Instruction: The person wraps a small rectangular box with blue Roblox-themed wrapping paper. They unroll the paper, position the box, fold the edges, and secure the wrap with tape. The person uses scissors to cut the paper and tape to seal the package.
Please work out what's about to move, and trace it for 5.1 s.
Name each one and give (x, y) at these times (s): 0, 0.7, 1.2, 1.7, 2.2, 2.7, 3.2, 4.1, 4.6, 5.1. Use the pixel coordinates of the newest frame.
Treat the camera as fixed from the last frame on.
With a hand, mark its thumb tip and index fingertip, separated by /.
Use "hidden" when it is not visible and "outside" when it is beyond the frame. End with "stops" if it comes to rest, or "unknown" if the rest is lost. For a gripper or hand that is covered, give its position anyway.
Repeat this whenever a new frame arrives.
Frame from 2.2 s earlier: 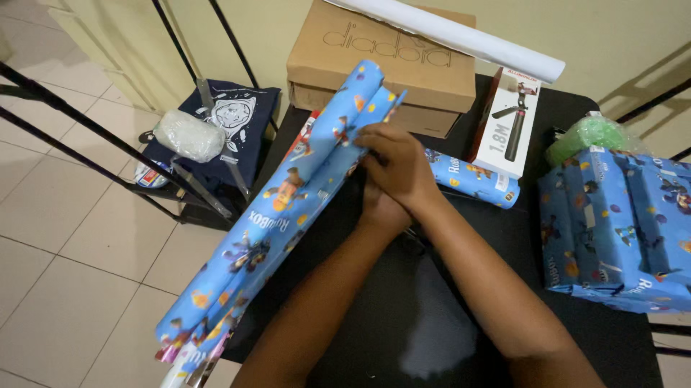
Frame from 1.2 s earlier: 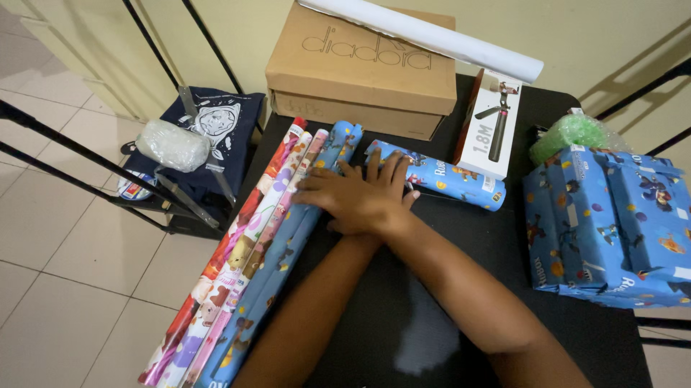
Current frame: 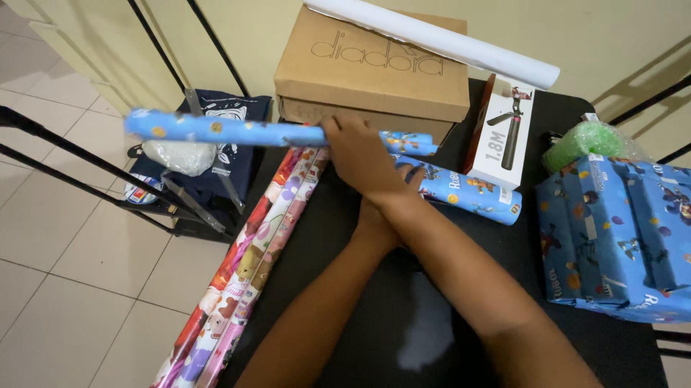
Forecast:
long blue Roblox wrapping paper roll: (281, 134) (334, 129) (319, 126) stops
short blue Roblox wrapping paper piece: (459, 190) (469, 203) (445, 151) (441, 151) (434, 157) (447, 159) (461, 179) (398, 132) (358, 110) (332, 101)
white and orange selfie stick box: (502, 130) (502, 130) (502, 130) (512, 136) (511, 144) (512, 168) (516, 185) (511, 196) (512, 209) (488, 224)
black-handled scissors: (410, 252) (410, 252) (410, 252) (410, 252) (410, 252) (414, 260) (372, 215) hidden hidden hidden
left hand: (424, 202)/(418, 168) (407, 192)/(411, 168) (397, 181)/(400, 152) (407, 185)/(410, 192) (407, 190)/(409, 175) (420, 204)/(429, 195) (419, 206)/(418, 193) (383, 178)/(380, 160) (362, 162)/(362, 143) (354, 158)/(344, 134)
right hand: (327, 145)/(322, 125) (367, 146)/(372, 125) (477, 124)/(488, 132) (465, 178)/(492, 161) (462, 199)/(504, 158) (460, 232)/(493, 186) (462, 229)/(496, 191) (472, 217)/(512, 174) (490, 257)/(525, 200) (504, 296)/(511, 233)

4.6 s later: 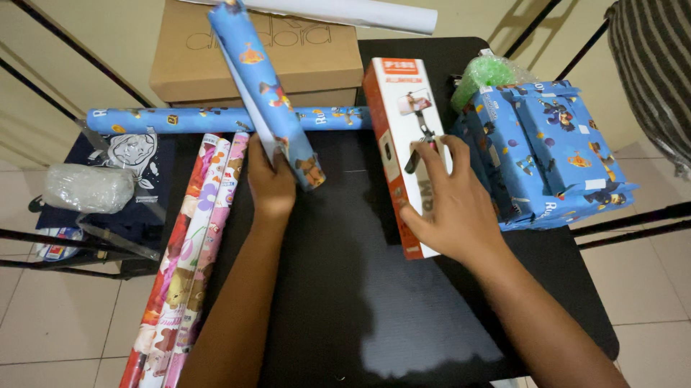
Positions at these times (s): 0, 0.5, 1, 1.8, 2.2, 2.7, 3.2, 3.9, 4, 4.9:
short blue Roblox wrapping paper piece: (266, 95) (233, 91) (279, 86) (347, 100) (319, 135) (365, 188) (363, 175) (348, 183) stops
white and orange selfie stick box: (410, 156) (394, 176) (378, 199) (385, 197) stops
flat blue wrapped gift: (475, 170) (475, 170) (475, 170) (475, 170) (475, 170) (475, 170) (475, 170) (475, 170) (475, 170) (488, 214)
left hand: (276, 146)/(270, 127) (262, 143)/(245, 121) (326, 157)/(273, 125) (292, 155)/(287, 127) (308, 153)/(309, 139) (321, 180)/(317, 142) (421, 181)/(425, 141) (487, 153)/(469, 146) (494, 149)/(472, 150) (497, 155)/(454, 139)
right hand: (406, 207)/(422, 145) (425, 239)/(417, 179) (407, 234)/(386, 184) (412, 138)/(440, 91) (526, 135)/(523, 125) (610, 121)/(612, 124) (607, 116)/(585, 122) (614, 119)/(550, 143) (614, 120)/(552, 142) (587, 136)/(554, 139)

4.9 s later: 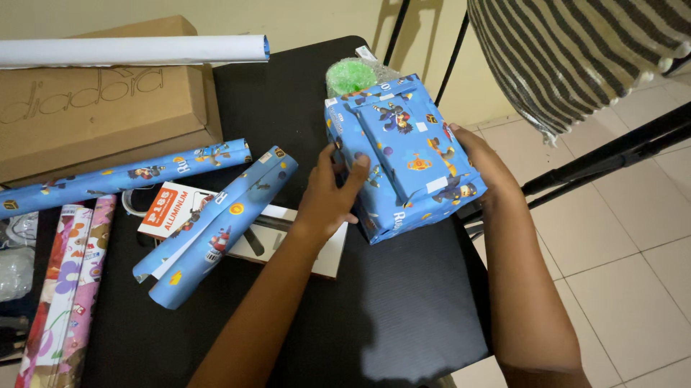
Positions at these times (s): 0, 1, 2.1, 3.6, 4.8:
stack of blue wrapped gifts: (405, 153) (382, 150) (225, 103) (134, 103) (241, 49)
flat blue wrapped gift: (378, 221) (407, 215) (355, 76) (261, 86) hidden
white paper roll: (125, 51) (125, 51) (125, 51) (125, 51) (56, 31)
left hand: (364, 164)/(336, 152) (344, 160)/(331, 159) (169, 130)/(204, 120) (85, 137)/(119, 125) (160, 67)/(161, 58)
right hand: (454, 124)/(432, 131) (427, 161)/(432, 161) (401, 50)/(417, 51) (297, 64)/(300, 69) (288, 44)/(305, 23)

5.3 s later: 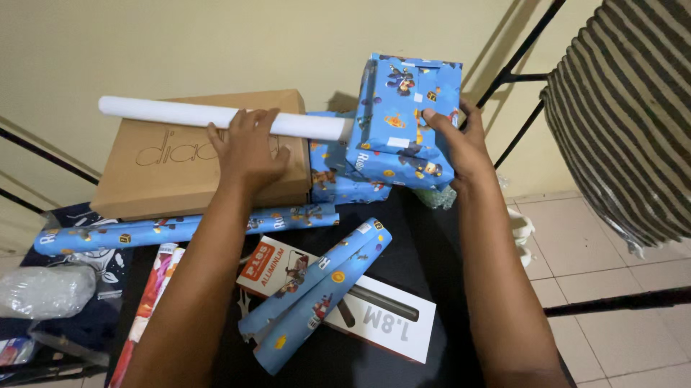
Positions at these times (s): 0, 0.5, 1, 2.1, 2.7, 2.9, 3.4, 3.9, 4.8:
short blue Roblox wrapping paper piece: (316, 293) (316, 293) (316, 293) (316, 293) (316, 293) (316, 293) (316, 293) (324, 287) (345, 271)
stack of blue wrapped gifts: (405, 121) (407, 115) (354, 137) (348, 138) (345, 153) stops
white paper roll: (229, 117) (194, 142) (177, 153) (179, 156) (185, 150) (204, 162) (184, 163) (452, 157) (402, 255)
left hand: (283, 153)/(274, 111) (242, 141)/(238, 115) (227, 149)/(220, 120) (228, 152)/(224, 125) (237, 154)/(240, 124) (259, 173)/(270, 138) (255, 189)/(256, 150) (338, 282)/(336, 239) (353, 285)/(335, 232)
right hand: (430, 114)/(456, 98) (426, 110)/(458, 85) (369, 127)/(388, 114) (370, 132)/(376, 110) (373, 150)/(390, 119) (353, 175)/(370, 128) (358, 186)/(357, 167) (452, 192)/(466, 178) (401, 274)/(406, 249)

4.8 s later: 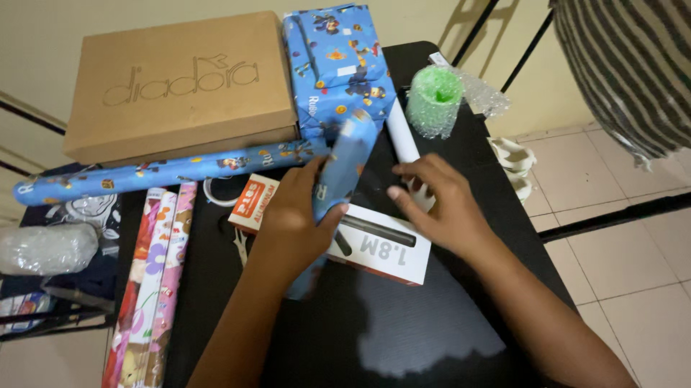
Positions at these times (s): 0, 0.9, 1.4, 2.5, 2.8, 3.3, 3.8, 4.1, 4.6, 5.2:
long blue Roblox wrapping paper roll: (173, 171) (173, 171) (173, 171) (173, 171) (173, 171) (173, 171) (173, 171) (161, 161) (154, 163) (175, 154)
short blue Roblox wrapping paper piece: (335, 194) (342, 150) (411, 126) (293, 124) (421, 71) (408, 120) (407, 133) stops
white and orange selfie stick box: (340, 232) (340, 232) (340, 232) (340, 232) (340, 232) (340, 232) (322, 231) (324, 229) (300, 237) (350, 264)
left hand: (343, 208)/(320, 154) (295, 181)/(295, 147) (335, 202)/(332, 157) (324, 177)/(306, 138) (306, 181)/(318, 161) (320, 187)/(327, 179) (281, 178)/(287, 170) (284, 187)/(283, 177) (272, 183)/(273, 176) (225, 161)/(231, 166)
right hand: (391, 195)/(396, 170) (360, 160)/(371, 100) (425, 123)/(422, 103) (334, 193)/(326, 161) (432, 110)/(432, 89) (407, 142)/(428, 105) (326, 175)/(329, 152) (311, 164)/(308, 147) (297, 152)/(291, 146) (295, 185)/(287, 169)

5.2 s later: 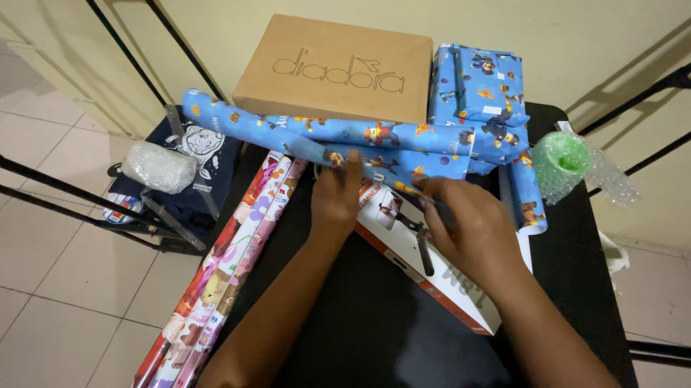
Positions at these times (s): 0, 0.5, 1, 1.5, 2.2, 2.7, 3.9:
long blue Roblox wrapping paper roll: (335, 140) (325, 110) (415, 149) (433, 160) (415, 153) (423, 158) (436, 153)
left hand: (358, 159)/(354, 164) (360, 173)/(299, 134) (382, 201)/(361, 140) (370, 181)/(344, 132) (323, 164)/(331, 148) (322, 153)/(339, 133) (315, 142)/(329, 132)
right hand: (425, 204)/(425, 188) (428, 231)/(440, 185) (475, 195)/(505, 145) (507, 192)/(538, 144) (522, 175)/(524, 181) (528, 173)/(536, 183) (523, 169)/(524, 174)

